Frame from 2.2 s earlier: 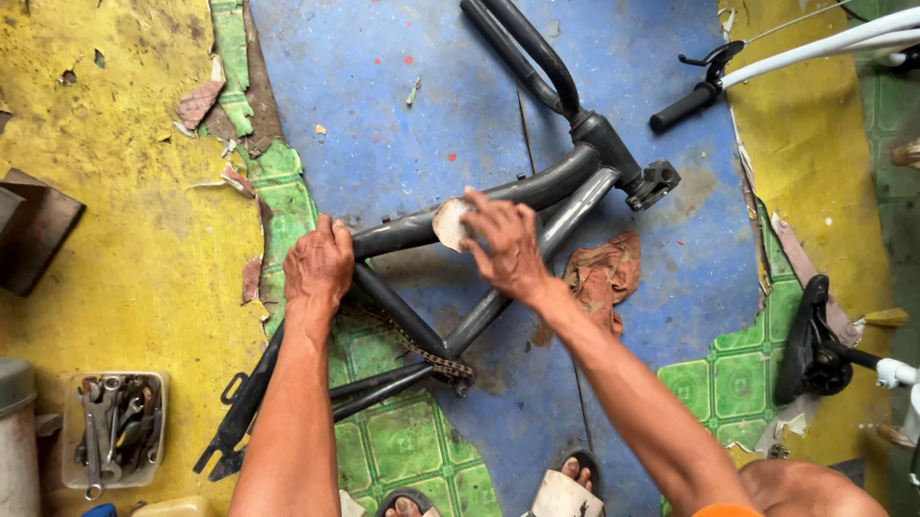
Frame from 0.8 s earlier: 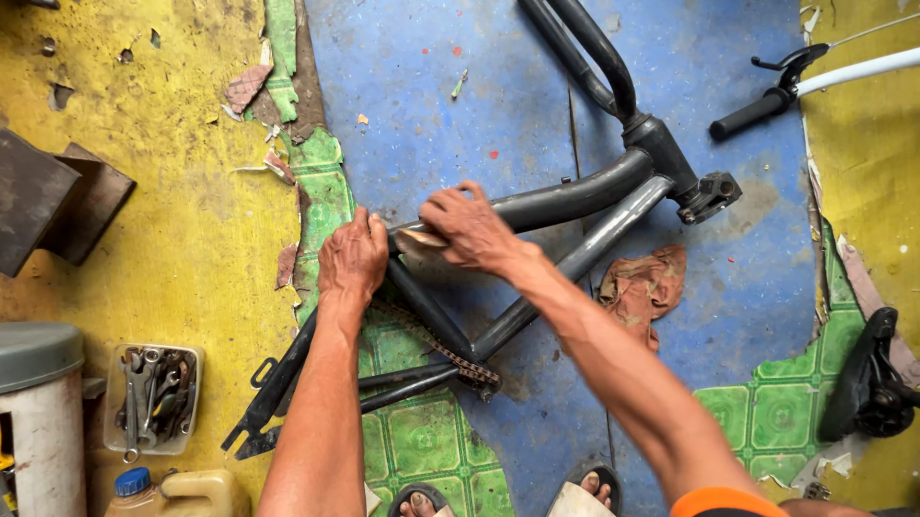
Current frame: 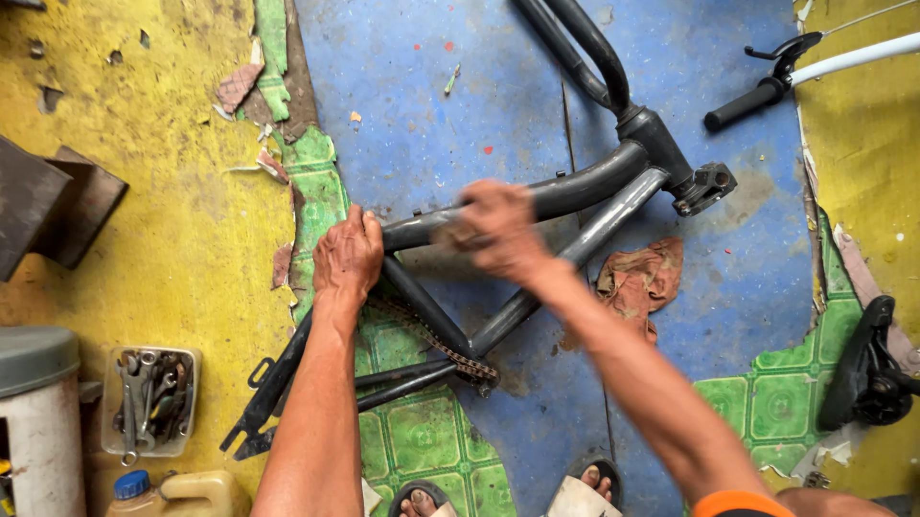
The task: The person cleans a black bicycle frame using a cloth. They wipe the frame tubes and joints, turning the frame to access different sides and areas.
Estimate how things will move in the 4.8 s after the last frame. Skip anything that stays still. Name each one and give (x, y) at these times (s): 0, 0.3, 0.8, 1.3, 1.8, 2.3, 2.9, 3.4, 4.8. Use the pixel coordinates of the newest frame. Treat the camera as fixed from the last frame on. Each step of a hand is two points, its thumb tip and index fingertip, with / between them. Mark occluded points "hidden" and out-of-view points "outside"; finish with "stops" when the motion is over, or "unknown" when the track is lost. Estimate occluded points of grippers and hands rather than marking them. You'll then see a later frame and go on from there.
small beige cloth pad: (451, 236) (474, 217) (562, 206) (477, 223) (411, 242) (457, 230) (501, 221) (578, 200) (544, 213)
black bicycle frame: (503, 230) (497, 230) (496, 218) (494, 229) (502, 216) (500, 222) (486, 222) (495, 215) (495, 217)
right hand: (453, 239)/(462, 221) (460, 220)/(476, 208) (539, 204)/(547, 198) (470, 223)/(481, 217) (415, 237)/(428, 230) (451, 223)/(466, 228) (492, 215)/(505, 223) (552, 197)/(574, 204) (522, 204)/(543, 213)

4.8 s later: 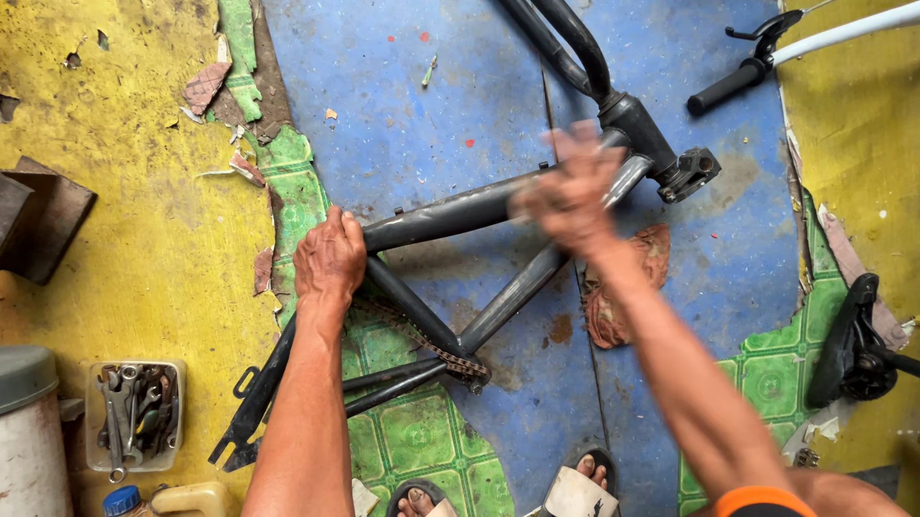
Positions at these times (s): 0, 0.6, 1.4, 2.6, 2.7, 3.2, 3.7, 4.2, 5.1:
small beige cloth pad: (528, 204) (575, 177) (492, 213) (595, 157) (536, 184) (598, 164) (593, 168) (497, 205) (410, 254)
right hand: (505, 195)/(527, 204) (551, 170)/(570, 183) (478, 207)/(501, 212) (569, 148)/(587, 160) (527, 169)/(539, 183) (580, 160)/(606, 156) (586, 183)/(601, 148) (479, 243)/(515, 178) (439, 283)/(398, 260)

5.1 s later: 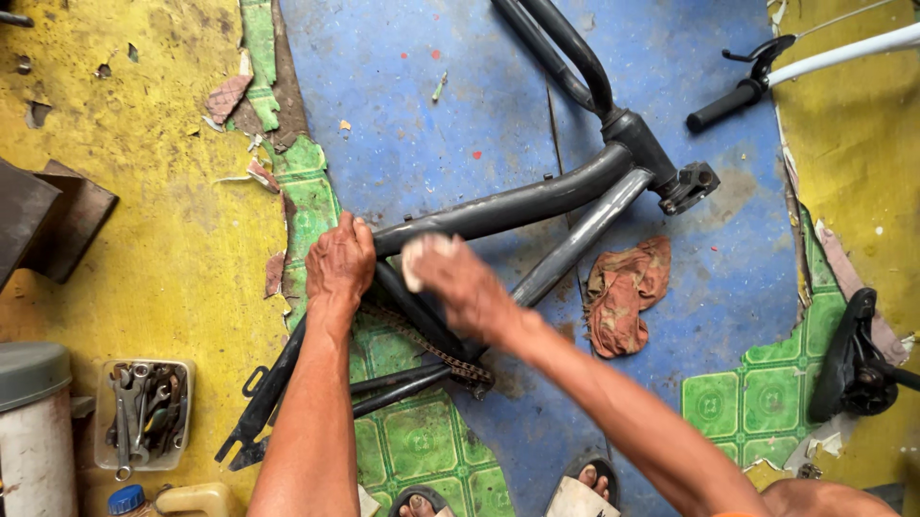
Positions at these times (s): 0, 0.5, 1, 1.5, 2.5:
small beige cloth pad: (417, 261) (382, 285) (388, 280) (392, 276) (396, 274)
right hand: (445, 290)/(405, 267) (414, 325)/(386, 280) (421, 326)/(399, 280) (411, 311)/(400, 270) (404, 304)/(395, 266)

